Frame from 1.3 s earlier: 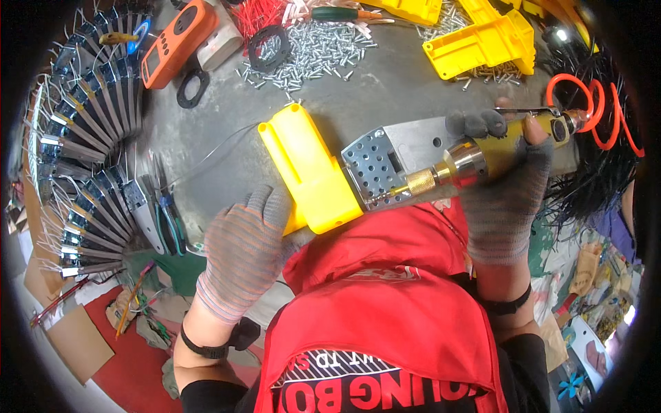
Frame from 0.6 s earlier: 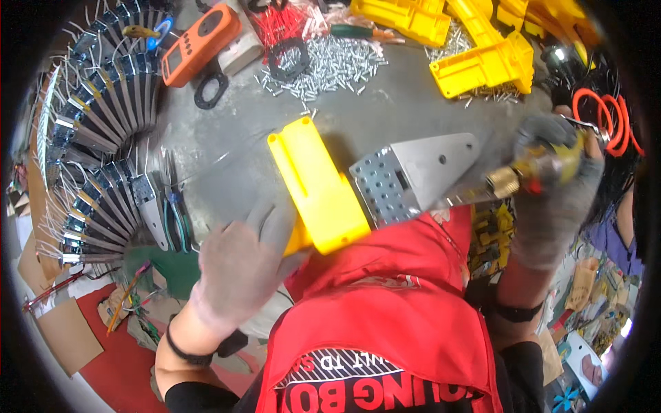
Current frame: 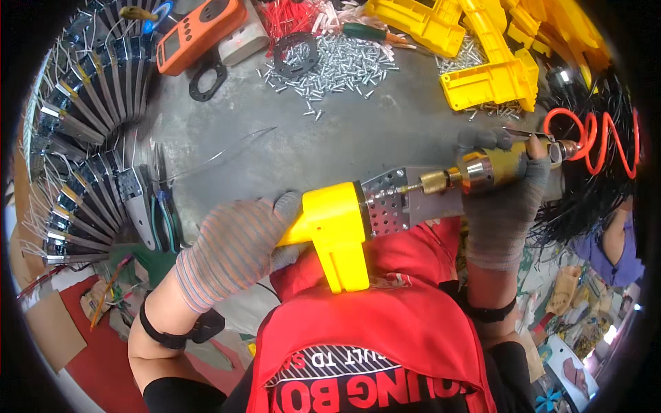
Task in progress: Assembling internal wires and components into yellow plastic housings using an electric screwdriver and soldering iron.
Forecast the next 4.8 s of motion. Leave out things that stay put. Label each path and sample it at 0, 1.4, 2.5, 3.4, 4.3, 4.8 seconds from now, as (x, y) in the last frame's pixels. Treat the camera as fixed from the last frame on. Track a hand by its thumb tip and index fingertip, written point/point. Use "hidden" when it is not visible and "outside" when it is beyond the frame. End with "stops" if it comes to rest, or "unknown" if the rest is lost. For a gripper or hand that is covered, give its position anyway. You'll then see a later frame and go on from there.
yellow pipe welder with metal plate and cord: (339, 217) (339, 221) (335, 214) (357, 213) (257, 160) (58, 351)
brass-colored power screwdriver: (496, 167) (480, 164) (482, 186) (502, 182) (634, 178) (603, 241)
left hand: (298, 248)/(286, 207) (303, 250)/(294, 207) (301, 250)/(286, 209) (325, 248)/(307, 215) (212, 241)/(212, 171) (71, 359)/(36, 312)
right hand: (537, 143)/(511, 124) (521, 139)/(495, 129) (525, 154)/(495, 140) (545, 157)/(513, 135) (550, 172)/(541, 158) (281, 71)/(265, 61)

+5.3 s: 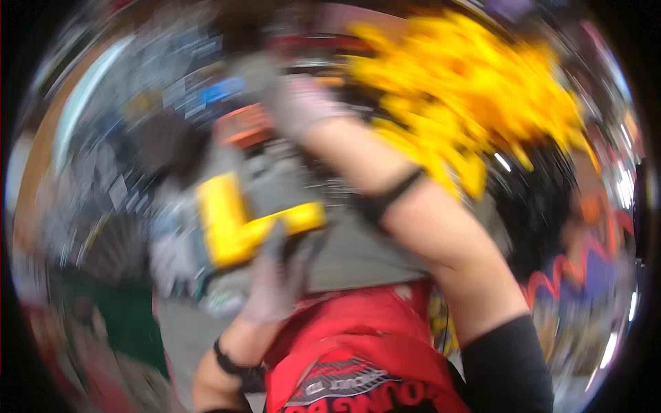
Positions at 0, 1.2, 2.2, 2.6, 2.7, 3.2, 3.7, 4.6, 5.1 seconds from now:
yellow pipe welder with metal plate and cord: (232, 235) (329, 226) stops
orange coiled air hose: (563, 271) (563, 271) (524, 276) (590, 279) (621, 282) (588, 243) (629, 247) (557, 108) (525, 267)
left hand: (303, 240)/(304, 224) (310, 254)/(299, 237) (322, 254)/(318, 242) (399, 296)/(404, 289) (438, 303)/(439, 297) (467, 341)/(485, 326) (540, 331)/(520, 330) (630, 186)/(621, 205) (606, 205)/(596, 207)
right hand: (261, 114)/(268, 112) (456, 292)/(460, 292) (454, 287)/(447, 288) (484, 321)/(484, 315) (511, 327)/(510, 323) (617, 305)/(616, 300) (601, 268)/(591, 251) (428, 290)/(424, 288) (520, 297)/(514, 291)

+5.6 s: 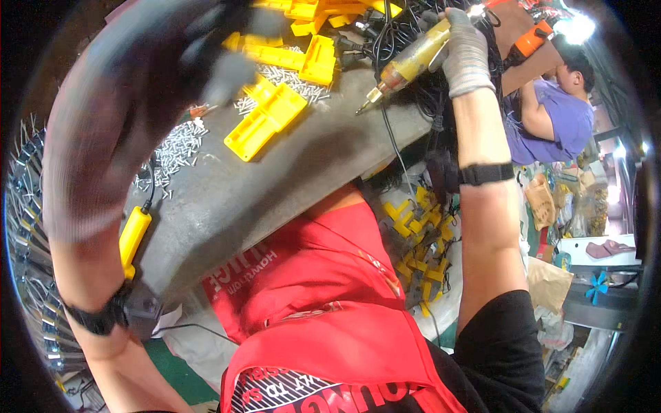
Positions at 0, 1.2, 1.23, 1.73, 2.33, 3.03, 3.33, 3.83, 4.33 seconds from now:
yellow pipe welder with metal plate and cord: (131, 243) (131, 243) (131, 243) (131, 243) (131, 243) (131, 243) (131, 243) (113, 272) (114, 268)
brass-colored power screwdriver: (415, 60) (356, 76) stops
left hand: outside (220, 311)/(221, 290) (219, 319)/(220, 298) (177, 350)/(166, 342) (174, 338)/(176, 319) (179, 341)/(171, 334) (170, 341)/(162, 339) (134, 327)/(110, 312) (138, 297)/(104, 276)
right hand: (448, 16)/(438, 20) (351, 21)/(348, 14) (304, 25)/(305, 18) (135, 242)/(143, 242) (74, 225)/(71, 221) (165, 331)/(157, 328) (165, 333)/(158, 325) (110, 229)/(114, 220) (120, 186)/(115, 187)

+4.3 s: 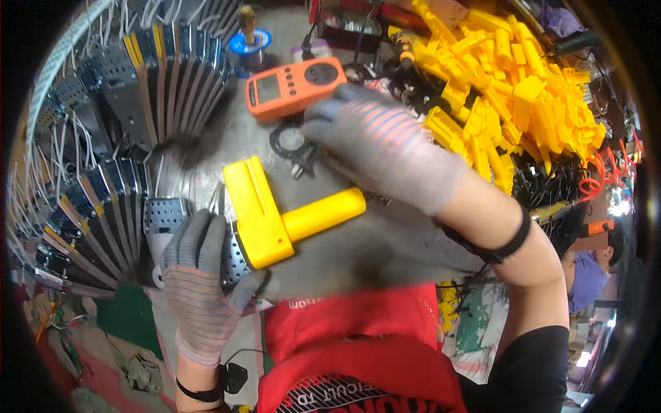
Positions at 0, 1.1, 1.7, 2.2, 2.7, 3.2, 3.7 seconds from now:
yellow pipe welder with metal plate and cord: (262, 229) (257, 223) (272, 231) (265, 223) (238, 233) (241, 218) (261, 228)
orange power meter: (295, 88) (295, 88) (285, 92) (296, 102) (306, 86) (300, 86) (300, 84)
left hand: (256, 274)/(221, 222) (247, 266)/(208, 213) (248, 270)/(209, 218) (253, 267)/(214, 211) (236, 291)/(218, 262) (336, 233)/(337, 181) (363, 233)/(372, 209)
right hand: (333, 147)/(321, 141) (326, 52)/(327, 44) (329, 70)/(323, 59) (330, 63)/(345, 51) (340, 63)/(352, 64) (326, 70)/(333, 67) (342, 65)/(339, 67)

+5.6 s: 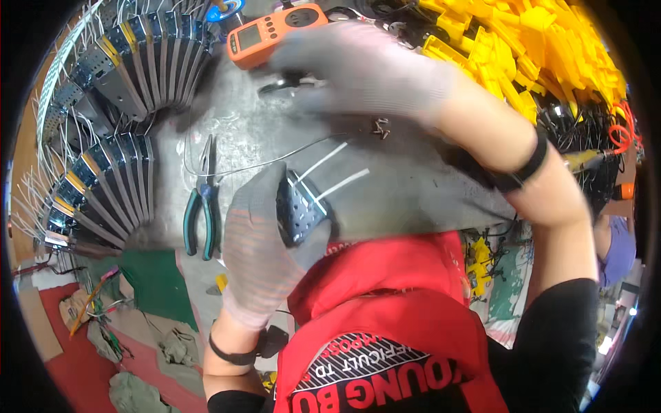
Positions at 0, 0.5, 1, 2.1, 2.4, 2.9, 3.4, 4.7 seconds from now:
metal heating plate with white wires: (299, 212) (382, 205) hidden (430, 182) (430, 182) (430, 182) (430, 182) (411, 194)
black plastic ring gasket: (287, 86) (433, 167) (414, 188) (373, 182) (373, 182) (373, 182) hidden (399, 175)
yellow plastic housing half: hidden hidden hidden (423, 229) (336, 204) (324, 211) (361, 266) (391, 216)
small bunch of silver screws: hidden hidden hidden hidden hidden hidden (444, 178) (407, 165)
left hand: (318, 222)/(286, 163) (370, 216)/(409, 156) (407, 219)/(429, 196) (461, 282)/(455, 259) (342, 222)/(299, 153) (305, 175)/(293, 134) (413, 186)/(379, 147) (423, 199)/(414, 162)
right hand: (309, 87)/(300, 72) (453, 167)/(445, 168) (433, 199)/(433, 193) (484, 300)/(474, 296) (518, 164)/(521, 160) (520, 157)/(521, 143) (449, 186)/(450, 175) (414, 175)/(415, 165)

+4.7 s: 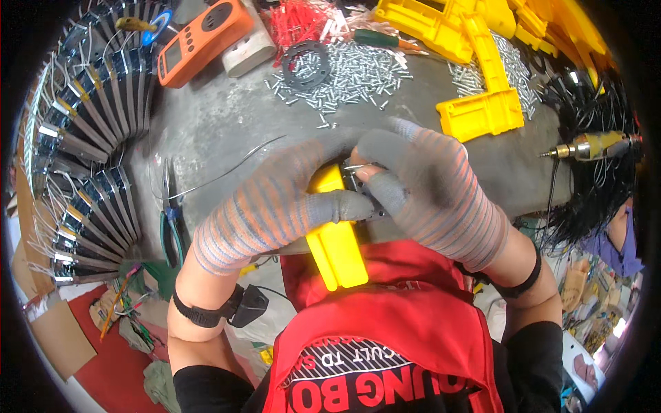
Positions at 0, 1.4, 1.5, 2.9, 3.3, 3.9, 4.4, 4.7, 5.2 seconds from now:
brass-colored power screwdriver: (597, 147) (597, 147) (597, 147) (581, 172) (551, 171) (495, 155) (493, 157) (495, 158) (497, 138)
metal heating plate with white wires: (370, 196) (414, 158) (414, 157) (407, 169) (412, 171) (406, 168) (406, 169) (408, 169) (410, 182)
black plastic ring gasket: (349, 178) (361, 208) (360, 207) hidden (360, 203) (364, 204) (365, 204) (363, 192) (358, 173)
small bunch of silver screws: (354, 167) (374, 205) (370, 206) hidden hidden hidden hidden hidden hidden
left hand: (371, 212)/(371, 156) (375, 184)/(371, 175) (374, 184)/(370, 175) (358, 184)/(356, 181) (380, 179)/(367, 178) (379, 180)/(367, 177) (381, 181)/(370, 183) (385, 198)/(370, 176) (383, 211)/(364, 170)
right hand: (363, 178)/(366, 164) (388, 223)/(381, 201) (386, 224)/(377, 195) (601, 195)/(581, 134) (582, 170)/(556, 116) (528, 128)/(503, 104) (532, 132)/(505, 110) (531, 128)/(502, 107) (535, 116)/(509, 97)

